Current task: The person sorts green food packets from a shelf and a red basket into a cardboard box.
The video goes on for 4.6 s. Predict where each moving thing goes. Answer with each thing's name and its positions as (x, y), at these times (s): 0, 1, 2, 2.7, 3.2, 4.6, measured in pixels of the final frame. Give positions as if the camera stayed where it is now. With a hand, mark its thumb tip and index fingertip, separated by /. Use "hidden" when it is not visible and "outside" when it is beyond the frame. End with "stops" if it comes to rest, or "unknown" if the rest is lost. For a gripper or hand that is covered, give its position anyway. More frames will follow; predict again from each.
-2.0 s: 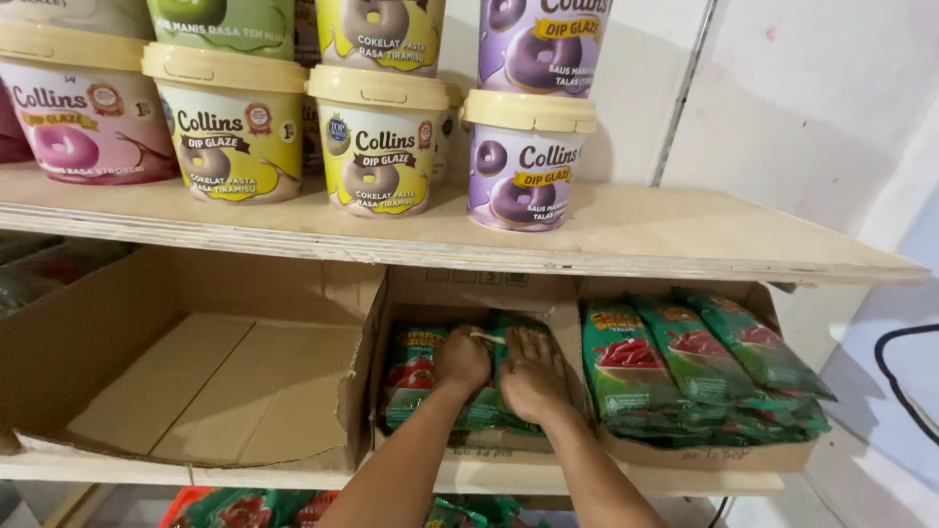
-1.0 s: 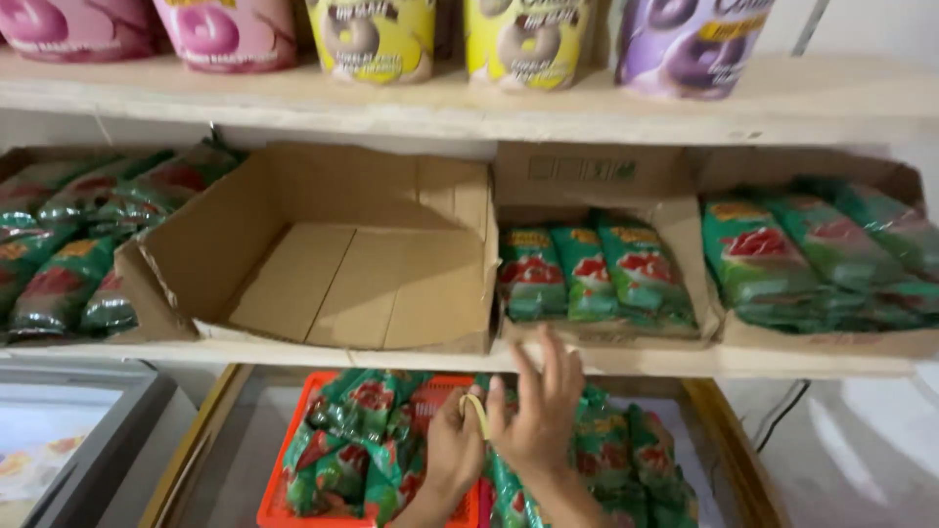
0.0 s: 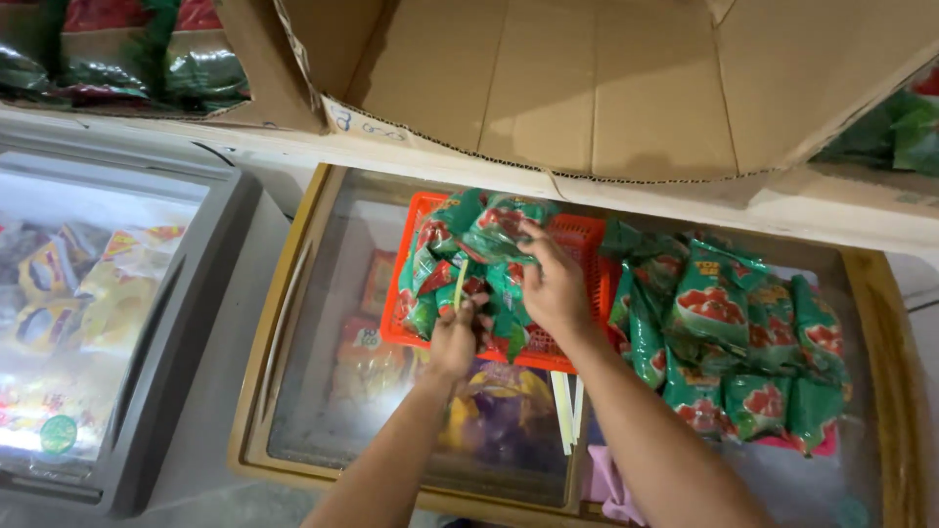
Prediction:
green tomato sauce packet: (503, 229) (522, 294) (527, 302) stops
pale yellow sticker strip: (461, 285) (507, 297) (499, 280) (503, 279) (502, 284) hidden
left hand: (468, 301)/(488, 301) (470, 283)/(483, 299) (498, 291)/(503, 292) (501, 290)/(505, 288) (499, 288)/(504, 290) (495, 275)/(489, 292)
right hand: (532, 261)/(524, 245) (520, 272)/(501, 273) (511, 298)/(513, 284) (516, 300)/(516, 291) (523, 290)/(524, 288) (532, 285)/(551, 300)

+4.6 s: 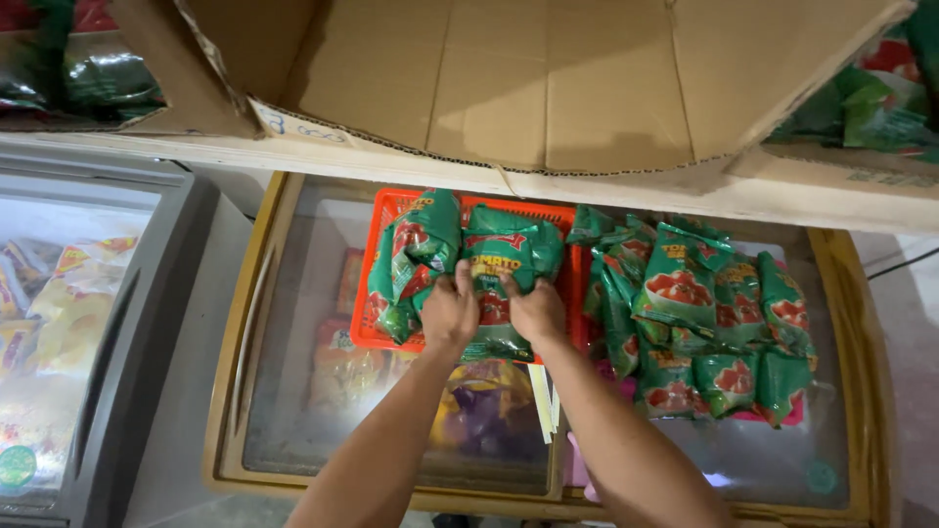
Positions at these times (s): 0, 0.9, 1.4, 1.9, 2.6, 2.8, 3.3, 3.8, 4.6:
green tomato sauce packet: (494, 293) (610, 344) (809, 309) (862, 86) (745, 73) (740, 70) (799, 49) (823, 42) hidden
green tomato sauce packet: hidden (522, 308) (522, 308) hidden hidden hidden hidden hidden (520, 274)
pale yellow sticker strip: hidden hidden (810, 253) outside (826, 32) (872, 86) (927, 192) (538, 270) (488, 308)
left hand: (464, 268)/(460, 286) (611, 299)/(588, 300) (876, 265)/(808, 248) outside (785, 69)/(746, 29) (832, 106)/(786, 71) (903, 166)/(911, 110) (528, 277)/(517, 258) (485, 316)/(488, 295)
right hand: (502, 276)/(523, 291) (645, 311)/(635, 322) (874, 271)/(853, 295) outside/(925, 69) outside (715, 25)/(700, 11) outside (577, 265)/(585, 248) (503, 332)/(498, 296)

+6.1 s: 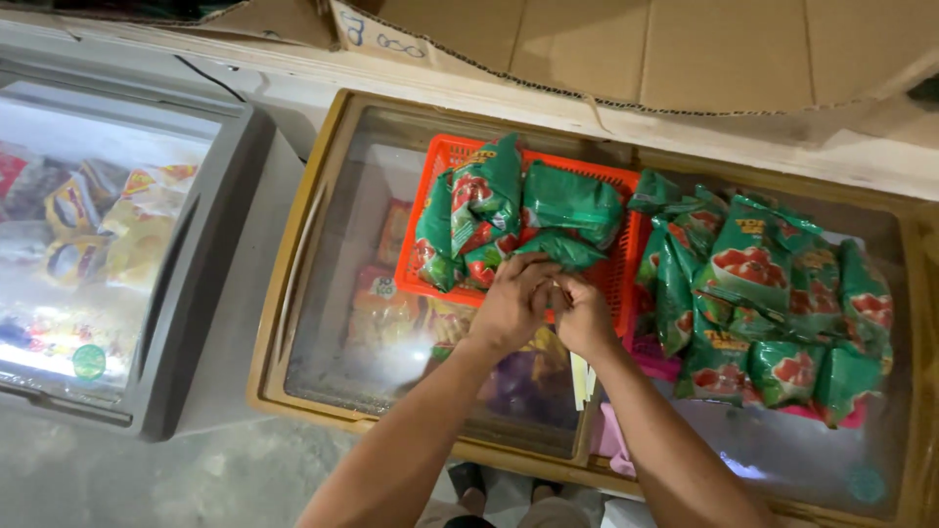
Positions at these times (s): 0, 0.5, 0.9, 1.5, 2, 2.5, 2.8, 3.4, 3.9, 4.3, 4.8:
green tomato sauce packet: (558, 255) (557, 258) (584, 244) (579, 266) (579, 253) stops
left hand: (548, 290)/(557, 269) (486, 261)/(496, 254) (539, 248)/(513, 245) (580, 268)/(595, 247) (540, 205)/(542, 211) (542, 275)/(542, 268) (534, 266)/(534, 265) (539, 270)/(536, 261) (541, 272)/(541, 259) (530, 287)/(531, 286) (528, 289)/(527, 288)
right hand: (552, 287)/(545, 283) (590, 254)/(580, 259) (630, 254)/(623, 242) (592, 289)/(633, 223) (576, 241)/(573, 235) (567, 269)/(563, 259) (548, 287)/(550, 278) (547, 289)/(548, 278) (549, 289)/(548, 274) (547, 291)/(546, 279) (551, 287)/(548, 283)

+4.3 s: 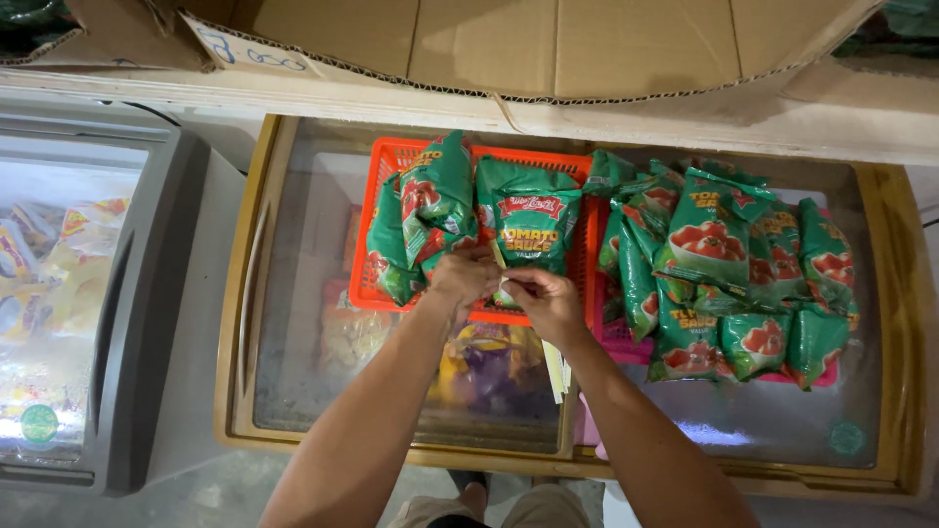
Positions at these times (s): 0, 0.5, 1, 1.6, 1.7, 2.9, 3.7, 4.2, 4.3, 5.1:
pale yellow sticker strip: (499, 265) (502, 271) (502, 276) (502, 276) (501, 274) (493, 267) (485, 255) (508, 250) (514, 249) (515, 254)
left hand: (495, 282)/(496, 281) (494, 284)/(493, 284) (498, 274)/(495, 262) (495, 277)/(494, 270) (490, 277)/(489, 274) (491, 267)/(493, 261) (504, 270)/(491, 260) (517, 263)/(492, 249) (517, 266)/(500, 252) (521, 261)/(501, 257)
right hand: (506, 287)/(504, 275) (510, 283)/(507, 279) (514, 283)/(512, 273) (510, 282)/(509, 277) (512, 279)/(511, 274) (534, 268)/(528, 263) (532, 268)/(518, 264) (533, 264)/(519, 260) (534, 264)/(519, 258) (543, 252)/(563, 250)

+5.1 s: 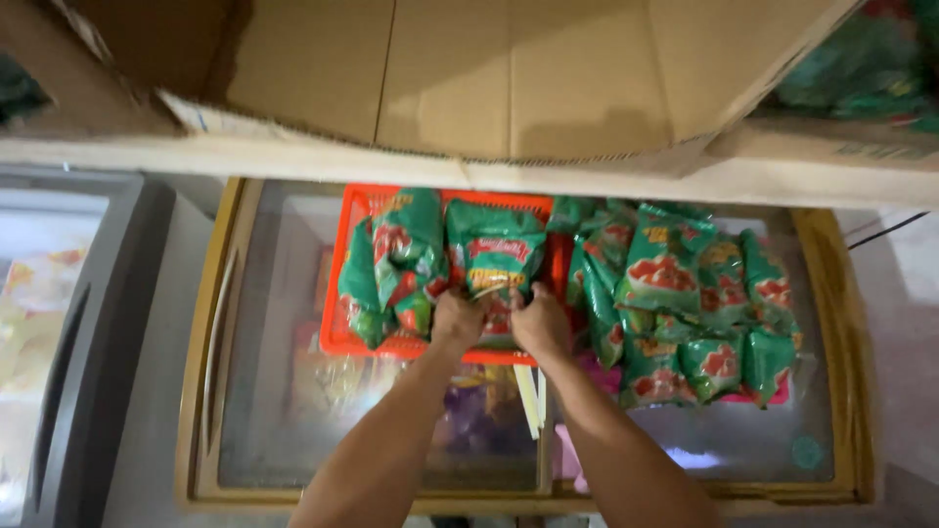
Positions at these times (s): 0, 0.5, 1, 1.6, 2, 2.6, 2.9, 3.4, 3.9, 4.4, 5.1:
green tomato sauce packet: (496, 289) (510, 298) (629, 331) (913, 198) (865, 58) (803, 79) (881, 71) (917, 54) (917, 54) hidden hidden
green tomato sauce packet: (408, 239) (408, 239) (408, 239) (408, 239) (408, 239) (408, 239) (408, 239) (408, 239) (408, 253) (433, 298) (466, 344)
pale yellow sticker strip: (489, 290) (471, 285) (605, 306) outside outside outside outside (601, 306) (529, 355) (474, 392) (440, 314)
left hand: (495, 297)/(476, 294) (508, 286)/(496, 284) (643, 315)/(613, 327) outside outside/(905, 4) (913, 26)/outside outside (607, 273)/(605, 255) (418, 300)/(390, 273) (461, 373)/(466, 364) (468, 322)/(438, 321)
right hand: (515, 288)/(534, 285) (533, 279)/(526, 279) (659, 296)/(653, 306) outside outside/(931, 15) (852, 34)/outside outside (677, 265)/(711, 234) (474, 306)/(484, 276) (484, 280)/(453, 297) (488, 338)/(483, 315)

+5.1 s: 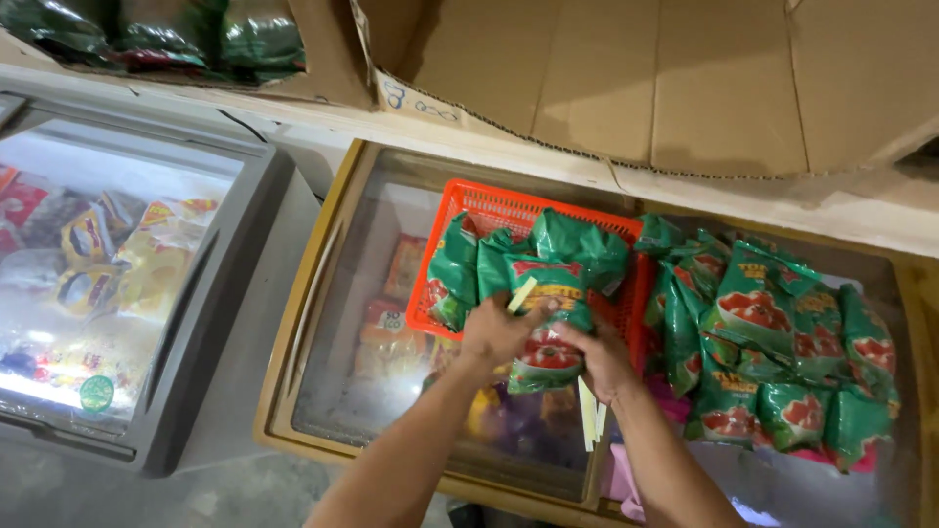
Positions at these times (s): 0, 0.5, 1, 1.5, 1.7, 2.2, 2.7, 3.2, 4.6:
green tomato sauce packet: (547, 323) (574, 319) (573, 277) (579, 279) (566, 288) (582, 270) stops
pale yellow sticker strip: (521, 295) (546, 307) (535, 267) (548, 255) (527, 267) (521, 288) (526, 293) (533, 289) (552, 307)
left hand: (550, 304)/(515, 302) (572, 315)/(540, 284) (566, 280)/(551, 254) (571, 276)/(542, 252) (552, 283)/(536, 273) (516, 273)/(535, 278) (526, 264)/(537, 280) (547, 293)/(548, 304) (552, 321)/(556, 321)
right hand: (563, 325)/(558, 305) (595, 297)/(587, 286) (571, 307)/(570, 291) (583, 305)/(579, 307) (571, 325)/(570, 322) (542, 320)/(548, 307) (539, 323)/(540, 321) (552, 332)/(557, 326) (576, 329)/(566, 312)

